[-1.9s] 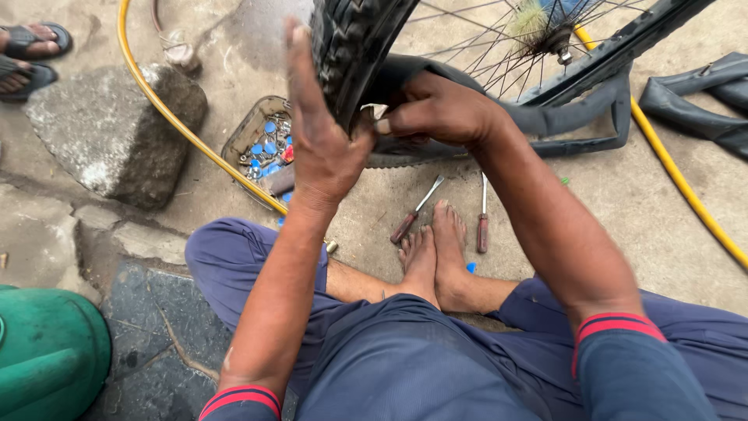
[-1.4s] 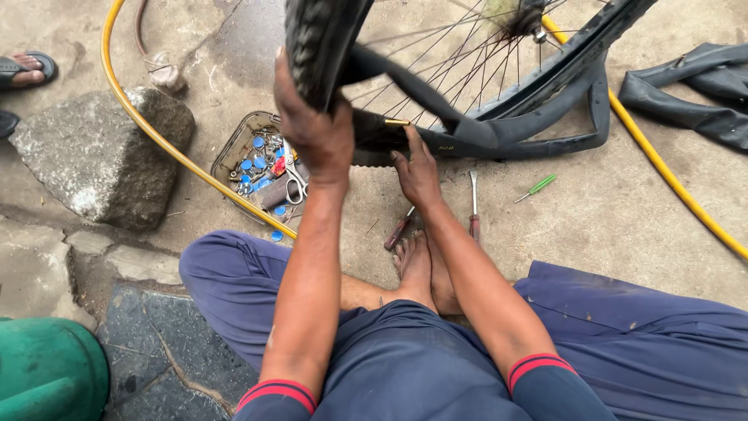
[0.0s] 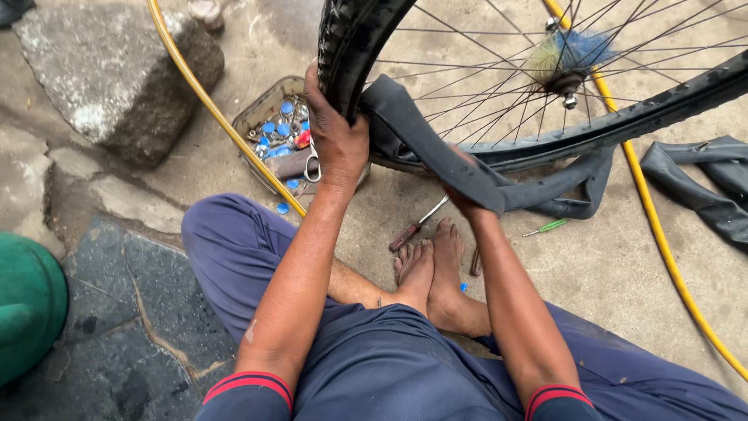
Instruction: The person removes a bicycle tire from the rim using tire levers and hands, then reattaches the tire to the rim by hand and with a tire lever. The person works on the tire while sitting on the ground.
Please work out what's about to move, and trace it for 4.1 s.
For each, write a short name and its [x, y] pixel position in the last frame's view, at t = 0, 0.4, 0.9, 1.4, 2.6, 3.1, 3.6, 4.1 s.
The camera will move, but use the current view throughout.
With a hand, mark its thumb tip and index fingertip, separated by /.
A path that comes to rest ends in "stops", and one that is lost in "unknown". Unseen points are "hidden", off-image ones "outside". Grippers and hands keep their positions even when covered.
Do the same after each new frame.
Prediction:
spoked bicycle wheel with knobby black tire: [543, 70] [546, 65] [550, 72] [549, 72] [552, 73] [555, 74] [552, 72] [589, 85]
black inner tube with yellow lettering: [491, 189] [486, 189] [497, 171] [507, 185] [490, 191] [494, 187] stops
left hand: [357, 112]/[312, 62] [366, 117]/[317, 70] [366, 118]/[314, 72] [372, 118]/[317, 70] [368, 124]/[319, 66] [370, 129]/[324, 68] [364, 123]/[313, 78] [419, 45]/outside
right hand: [414, 169]/[420, 162] [391, 178]/[385, 147] [458, 132]/[450, 102] [382, 103]/[383, 135] [420, 167]/[426, 146] [423, 146]/[420, 133] [395, 147]/[408, 137] [380, 104]/[388, 86]

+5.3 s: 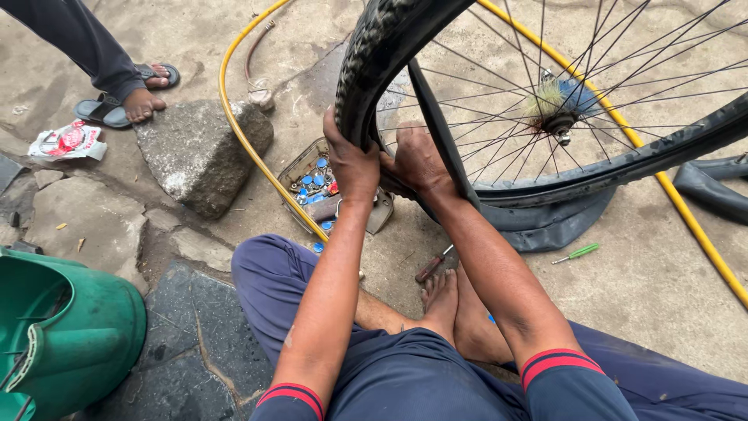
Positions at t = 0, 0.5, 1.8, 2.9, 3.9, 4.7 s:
spoked bicycle wheel with knobby black tire: [547, 111] [529, 118] [518, 113] [513, 129] [523, 116] [526, 119]
left hand: [371, 140]/[328, 109] [348, 135]/[319, 127] [341, 142]/[319, 124] [351, 151]/[331, 135] [367, 151]/[335, 140] [361, 155]/[331, 143]
right hand: [380, 154]/[405, 138] [380, 162]/[394, 152] [379, 154]/[390, 149] [384, 159]/[393, 149] [392, 146]/[403, 148] [399, 123]/[399, 124]

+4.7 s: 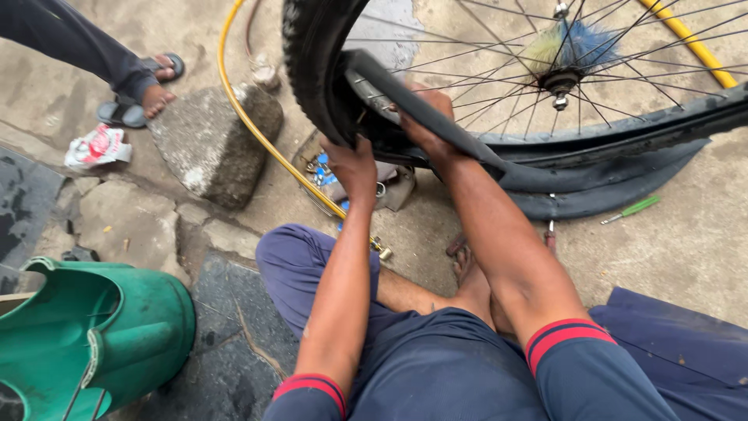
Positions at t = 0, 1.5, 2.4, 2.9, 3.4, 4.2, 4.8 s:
spoked bicycle wheel with knobby black tire: [540, 68] [534, 76] [541, 69] [545, 60] [555, 55] [552, 42] [558, 32]
black inner tube with yellow lettering: [514, 178] [519, 177] [520, 182] [523, 188] [534, 191] [525, 179] [512, 172]
left hand: [361, 138]/[328, 131] [355, 125]/[330, 120] [360, 139]/[340, 128] [360, 144]/[346, 124] [366, 139]/[341, 123] [374, 128]/[340, 107] [378, 122]/[341, 106]
right hand: [396, 96]/[396, 97] [397, 107]/[387, 108] [395, 125]/[400, 119] [393, 127]/[404, 120] [401, 129]/[406, 127] [458, 157]/[457, 153] [445, 150]/[447, 135]

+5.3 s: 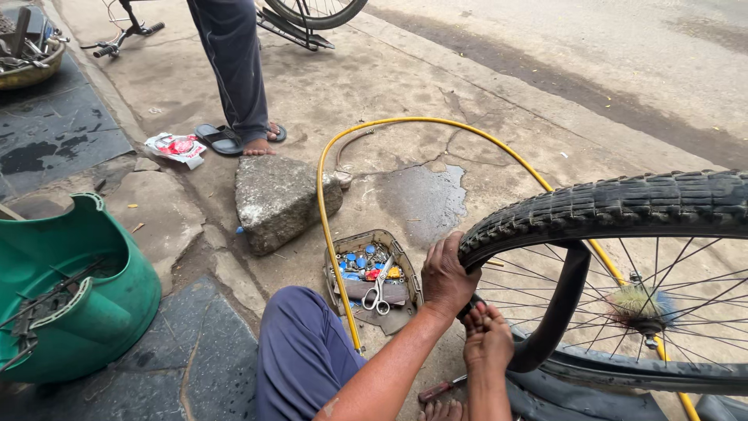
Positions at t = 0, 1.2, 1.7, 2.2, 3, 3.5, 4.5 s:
spoked bicycle wheel with knobby black tire: [625, 292] [632, 270] [615, 265] [609, 262] [617, 265] [631, 303] [638, 285]
black inner tube with yellow lettering: [538, 351] [552, 295] [567, 292] [562, 283] [561, 285] [553, 339] [562, 344]
left hand: [474, 264]/[459, 232] [472, 267]/[456, 234] [479, 268]/[463, 239] [480, 272]/[463, 241] [481, 269]/[462, 239] [484, 277]/[462, 246] [478, 265]/[456, 234]
right hand: [486, 317]/[492, 306] [479, 304]/[479, 291] [510, 290]/[508, 282] [507, 272]/[498, 264] [507, 268]/[498, 270] [508, 275]/[503, 274] [505, 282]/[505, 265]

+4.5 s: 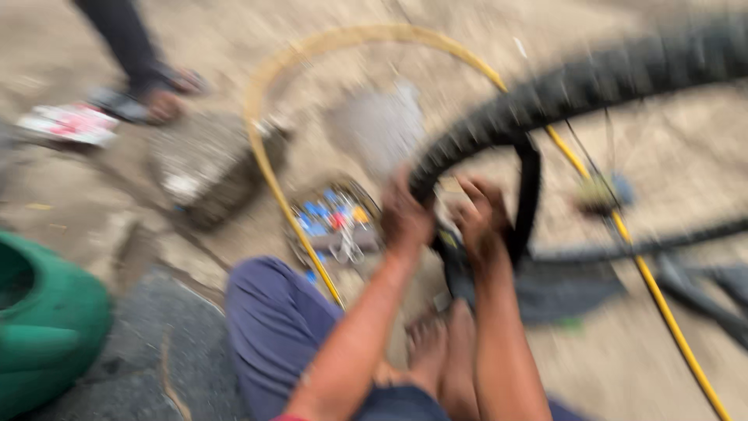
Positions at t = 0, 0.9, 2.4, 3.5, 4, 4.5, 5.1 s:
spoked bicycle wheel with knobby black tire: [596, 175] [601, 198] [593, 213] [609, 200] [597, 197] [597, 204] [562, 192]
black inner tube with yellow lettering: [526, 251] [535, 281] [528, 273] outside [669, 288] [637, 281] [578, 292]
left hand: [434, 189]/[405, 161] [438, 193]/[414, 163] [445, 210]/[422, 151] [446, 205]/[418, 168] [460, 153]/[438, 130] [504, 139]/[471, 111] [403, 193]/[386, 123]
right hand: [466, 199]/[464, 181] [484, 179]/[460, 186] [481, 256]/[479, 243] outside/[741, 217] outside/[743, 191] [459, 259]/[474, 248] [442, 241]/[447, 234]

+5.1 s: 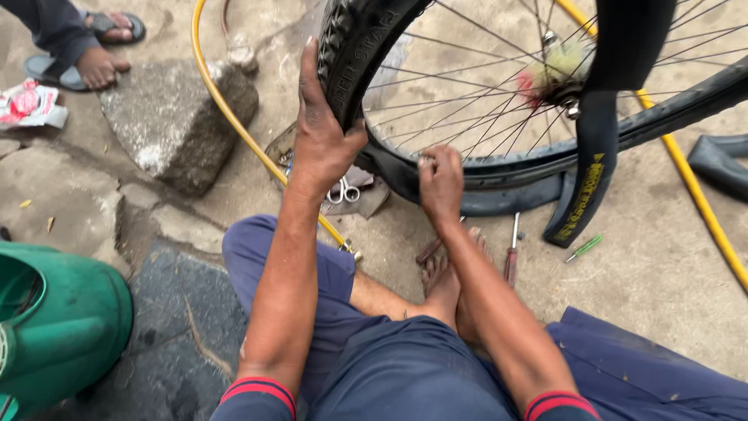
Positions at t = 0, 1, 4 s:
black inner tube with yellow lettering: [579, 187] [570, 193] [533, 172]
right hand: [423, 163]/[428, 154] [363, 174]/[356, 151] [435, 159]/[433, 154]

